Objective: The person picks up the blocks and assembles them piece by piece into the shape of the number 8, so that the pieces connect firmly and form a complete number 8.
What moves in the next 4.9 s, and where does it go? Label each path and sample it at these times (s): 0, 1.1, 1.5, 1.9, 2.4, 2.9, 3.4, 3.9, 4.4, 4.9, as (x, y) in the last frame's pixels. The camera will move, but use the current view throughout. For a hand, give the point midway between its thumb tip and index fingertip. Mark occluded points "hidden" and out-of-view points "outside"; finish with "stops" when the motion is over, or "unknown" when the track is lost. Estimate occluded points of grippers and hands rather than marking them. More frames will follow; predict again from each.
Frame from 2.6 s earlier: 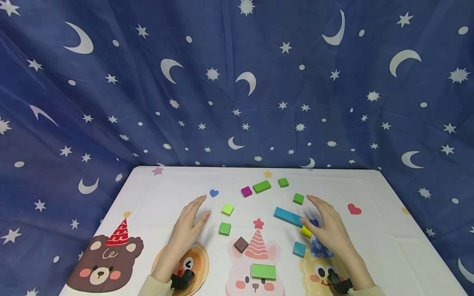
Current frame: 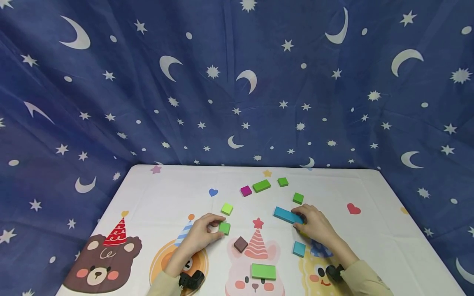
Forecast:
long blue rectangular block: (288, 216) (288, 216) (288, 217) (286, 217) (282, 216) (278, 216) (273, 214) (268, 214) (264, 214) (261, 216)
small green square block: (224, 229) (224, 228) (225, 228) (225, 226) (228, 224) (231, 224) (237, 224) (241, 224) stops
left hand: (224, 227) (223, 227) (223, 227) (223, 225) (226, 223) (230, 223) (236, 223) (240, 223) stops
right hand: (292, 217) (291, 217) (291, 218) (289, 217) (286, 217) (281, 216) (277, 215) (272, 213) (267, 213) (265, 215)

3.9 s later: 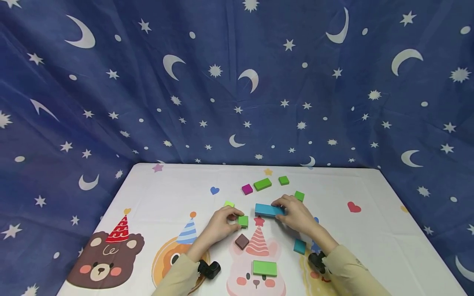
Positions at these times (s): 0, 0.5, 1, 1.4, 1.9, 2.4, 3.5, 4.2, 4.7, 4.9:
right hand: (273, 211) (269, 211) (266, 213) (265, 214) (265, 215) (265, 215) (277, 211) (290, 213) (297, 217) (299, 218)

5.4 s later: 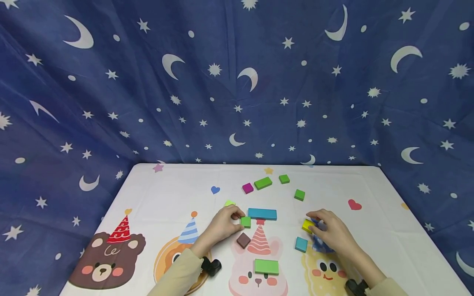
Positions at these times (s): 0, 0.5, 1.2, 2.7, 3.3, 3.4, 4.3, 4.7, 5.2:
small yellow square block: (307, 226) (308, 226) (308, 225) (305, 225) (302, 223) (301, 223) (291, 223) (287, 223) (283, 224)
right hand: (307, 221) (308, 225) (308, 225) (305, 224) (301, 222) (300, 221) (290, 222) (287, 222) (283, 222)

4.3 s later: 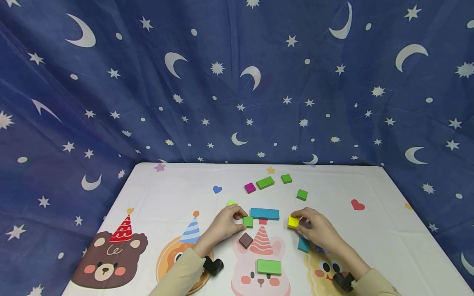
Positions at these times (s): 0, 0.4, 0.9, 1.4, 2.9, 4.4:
small yellow square block: (293, 223) (290, 223) (286, 224) stops
right hand: (293, 222) (289, 222) (286, 222) stops

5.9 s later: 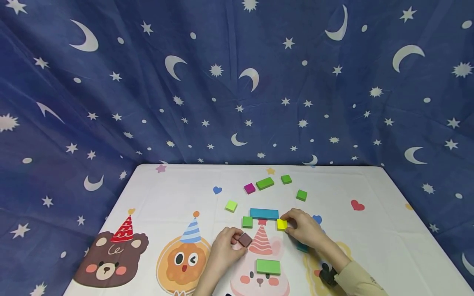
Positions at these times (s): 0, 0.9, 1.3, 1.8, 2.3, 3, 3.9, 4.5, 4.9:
right hand: (282, 224) (283, 224) (283, 224) (283, 224) (283, 224) (282, 224) (285, 222) (293, 226) (298, 233)

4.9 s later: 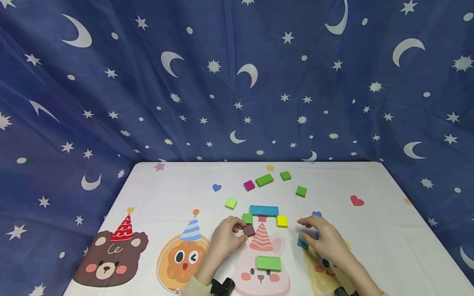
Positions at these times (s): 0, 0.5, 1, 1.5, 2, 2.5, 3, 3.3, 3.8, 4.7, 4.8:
small teal square block: (303, 241) (303, 241) (303, 241) (303, 241) (303, 240) (298, 237) (294, 235) (290, 235) (282, 233) stops
right hand: (298, 229) (303, 237) (304, 241) (304, 241) (303, 241) (299, 237) (294, 236) (290, 235) (283, 234) stops

